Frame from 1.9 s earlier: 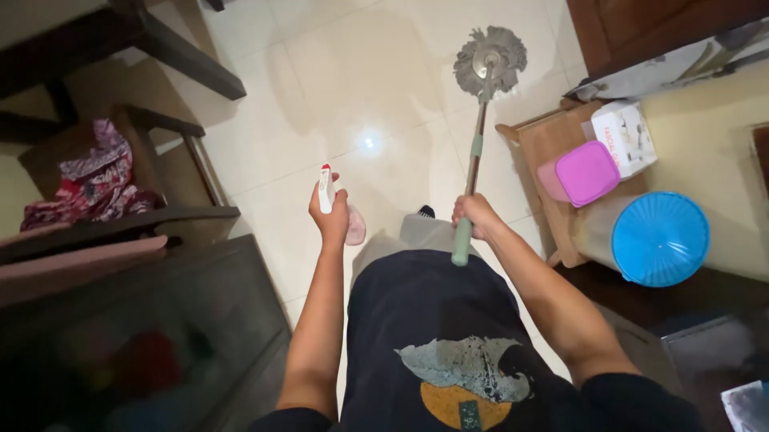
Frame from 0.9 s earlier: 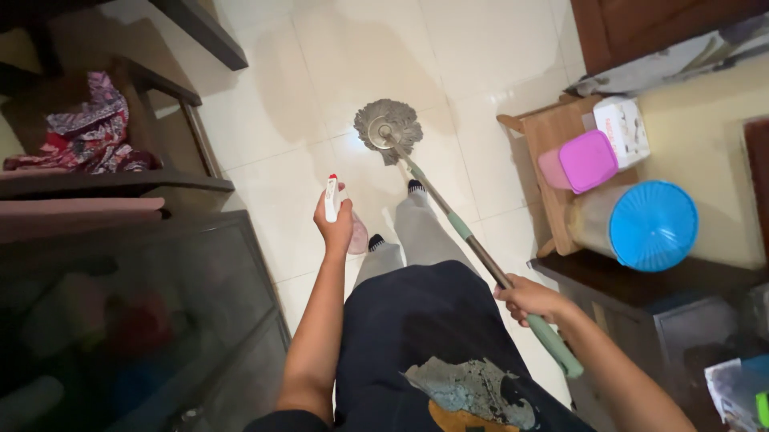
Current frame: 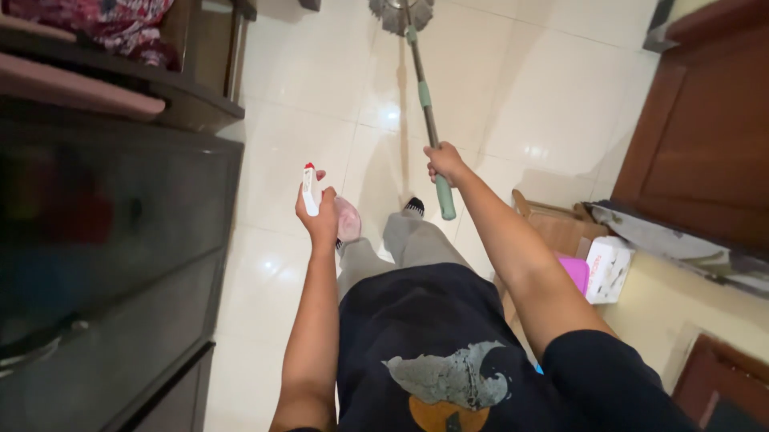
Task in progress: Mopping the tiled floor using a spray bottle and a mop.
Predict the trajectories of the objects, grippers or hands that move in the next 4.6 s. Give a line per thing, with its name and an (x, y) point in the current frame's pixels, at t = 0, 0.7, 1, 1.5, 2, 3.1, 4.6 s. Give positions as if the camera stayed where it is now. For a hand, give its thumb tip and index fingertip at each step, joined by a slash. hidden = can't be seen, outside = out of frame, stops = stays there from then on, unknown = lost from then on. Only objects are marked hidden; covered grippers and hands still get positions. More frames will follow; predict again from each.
pink spray bottle with white trigger head: (311, 200) (327, 165) (324, 162) (311, 167) (314, 167) (307, 163) (305, 157)
gray spin mop with green and metal handle: (424, 94) (469, 182) (467, 186) (428, 60) (413, 90) (450, 222) (392, 134)
left hand: (330, 190)/(321, 173) (346, 159)/(340, 140) (340, 157)/(335, 138) (327, 159)/(320, 141) (330, 157)/(322, 141) (321, 157)/(316, 144) (321, 155)/(319, 139)
right hand: (424, 149)/(430, 155) (502, 254)/(502, 253) (495, 261)/(499, 261) (449, 112)/(452, 114) (435, 150)/(439, 150) (495, 300)/(500, 268) (388, 211)/(393, 207)

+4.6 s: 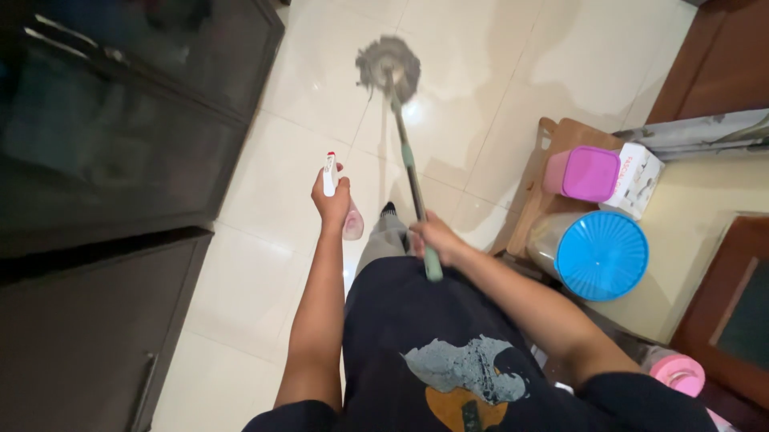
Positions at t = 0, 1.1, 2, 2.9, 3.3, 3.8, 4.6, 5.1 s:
pink spray bottle with white trigger head: (329, 184) (356, 148) (338, 80) (318, 83) (312, 98) (316, 99) (318, 110) (321, 101)
gray spin mop with green and metal handle: (407, 155) (430, 153) (420, 61) outside (387, 24) (389, 24) (404, 50) (389, 32)
left hand: (344, 181)/(341, 167) (371, 145)/(368, 130) (349, 78)/(346, 64) (328, 76)/(322, 64) (324, 90)/(315, 79) (326, 89)/(316, 77) (327, 102)/(319, 92) (330, 94)/(321, 83)
right hand: (410, 225)/(414, 221) (428, 232)/(434, 229) (450, 145)/(447, 138) (441, 23)/(449, 28) (403, 107)/(405, 100) (401, 92)/(405, 91) (451, 121)/(446, 110) (450, 94)/(437, 82)

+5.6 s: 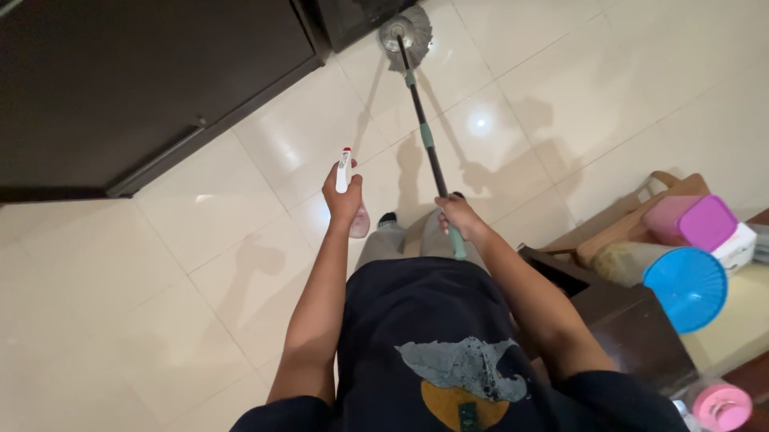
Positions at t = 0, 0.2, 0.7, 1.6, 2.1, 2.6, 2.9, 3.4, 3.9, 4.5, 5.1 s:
pink spray bottle with white trigger head: (344, 179) (347, 179) (360, 176) (357, 165) (354, 156) (346, 149) (351, 151) (331, 162) (336, 164) (364, 169) (353, 157)
gray spin mop with green and metal handle: (427, 136) (432, 154) (439, 172) (430, 164) (413, 108) (423, 133) (426, 160) (402, 76) (413, 153) (434, 160) (436, 117)
left hand: (355, 177)/(353, 164) (358, 178)/(356, 164) (373, 176)/(372, 161) (372, 164)/(370, 147) (366, 153)/(363, 136) (358, 146)/(355, 131) (363, 148)/(360, 131) (342, 159)/(341, 145) (347, 164)/(348, 149) (376, 170)/(378, 156) (366, 159)/(368, 144)
right hand: (436, 198)/(437, 202) (441, 225)/(440, 230) (446, 232)/(445, 241) (425, 231)/(429, 236) (413, 166)/(413, 172) (435, 202)/(439, 210) (448, 230)/(449, 236) (411, 124)/(411, 134) (419, 217)/(415, 228) (424, 222)/(422, 229) (432, 168)/(430, 176)

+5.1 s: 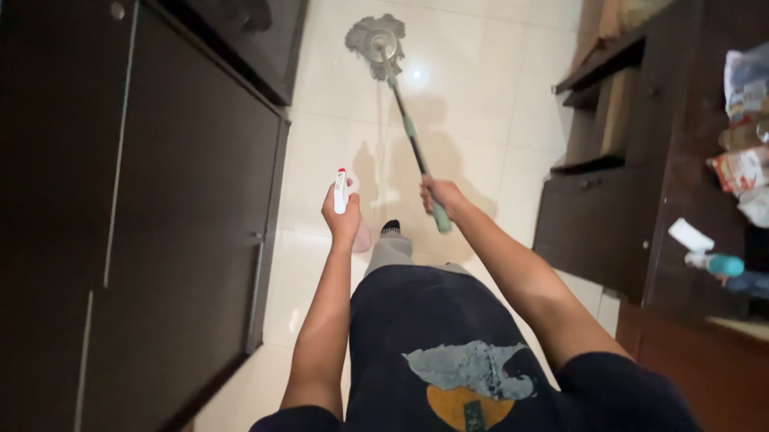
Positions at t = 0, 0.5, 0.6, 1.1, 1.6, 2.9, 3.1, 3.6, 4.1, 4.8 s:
pink spray bottle with white trigger head: (340, 199) (399, 172) (404, 172) (380, 171) (380, 171) (373, 206) (381, 212) (389, 216) (369, 225) (383, 212)
gray spin mop with green and metal handle: (408, 127) (463, 212) (465, 204) (444, 96) (481, 188) (471, 217) (480, 272) (455, 168) (460, 156) (466, 194)
left hand: (353, 197)/(350, 182) (412, 172)/(412, 157) (416, 172)/(417, 157) (393, 169)/(391, 151) (392, 170)/(392, 153) (388, 207)/(389, 189) (394, 213)/(397, 196) (404, 217)/(407, 199) (382, 224)/(382, 207) (401, 212)/(403, 194)
right hand: (422, 177)/(423, 186) (483, 283)/(477, 288) (482, 272)/(479, 278) (454, 141)/(453, 152) (505, 260)/(495, 266) (474, 303)/(471, 313) (487, 370)/(483, 372) (435, 226)/(436, 239) (464, 217)/(463, 226) (457, 268)/(456, 278)

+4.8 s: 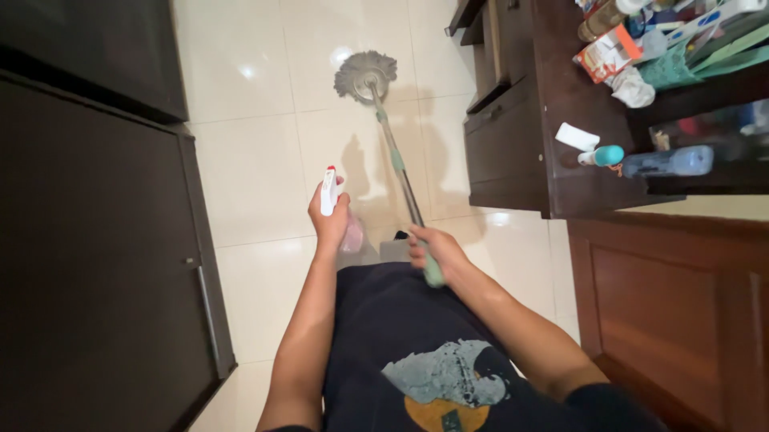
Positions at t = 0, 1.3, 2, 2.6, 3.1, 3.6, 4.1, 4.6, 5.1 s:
pink spray bottle with white trigger head: (328, 202) (333, 205) (294, 236) (330, 245) (312, 252) (318, 238) (338, 220) (321, 186) (320, 185)
gray spin mop with green and metal handle: (396, 160) (416, 216) (384, 104) (431, 253) (407, 143) (410, 146) (425, 225) (421, 97) (419, 118)
left hand: (344, 196)/(340, 179) (348, 203)/(348, 185) (309, 230)/(305, 214) (346, 243)/(345, 227) (328, 247)/(324, 230) (332, 234)/(329, 217) (354, 219)/(354, 201) (336, 185)/(336, 167) (334, 184)/(334, 165)
right hand: (413, 228)/(415, 237) (445, 299)/(434, 303) (396, 150)/(394, 161) (461, 332)/(448, 339) (415, 201)/(411, 210) (420, 208)/(417, 221) (443, 309)/(434, 320) (426, 159)/(429, 171) (417, 185)/(413, 195)

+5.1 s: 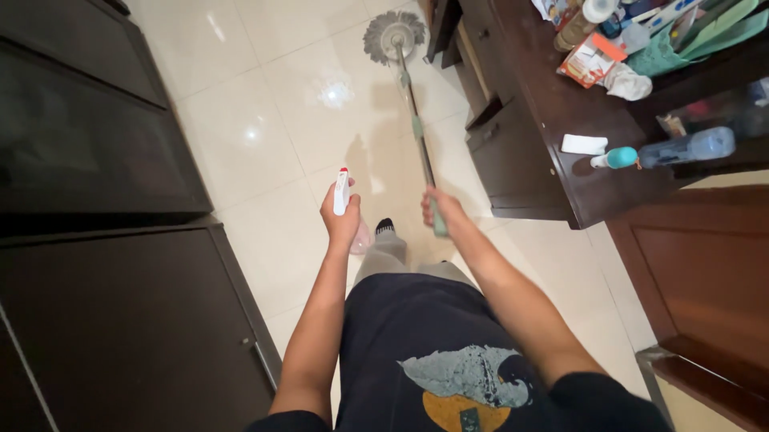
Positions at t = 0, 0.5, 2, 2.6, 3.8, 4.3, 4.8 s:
pink spray bottle with white trigger head: (341, 200) (376, 228) (334, 305) (322, 301) (347, 307) (329, 275) (327, 256)
gray spin mop with green and metal handle: (417, 126) (472, 238) (439, 261) (412, 218) (418, 268) (414, 170) (435, 125)
left hand: (354, 197)/(350, 180) (389, 226)/(386, 210) (349, 301)/(344, 284) (339, 294)/(330, 274) (363, 303)/(360, 286) (344, 271)/(340, 253) (342, 251)/(338, 232)
right hand: (428, 186)/(426, 196) (526, 308)/(519, 316) (442, 326)/(442, 332) (404, 283)/(402, 289) (379, 326)/(378, 334) (388, 223)/(388, 230) (408, 155)/(404, 166)

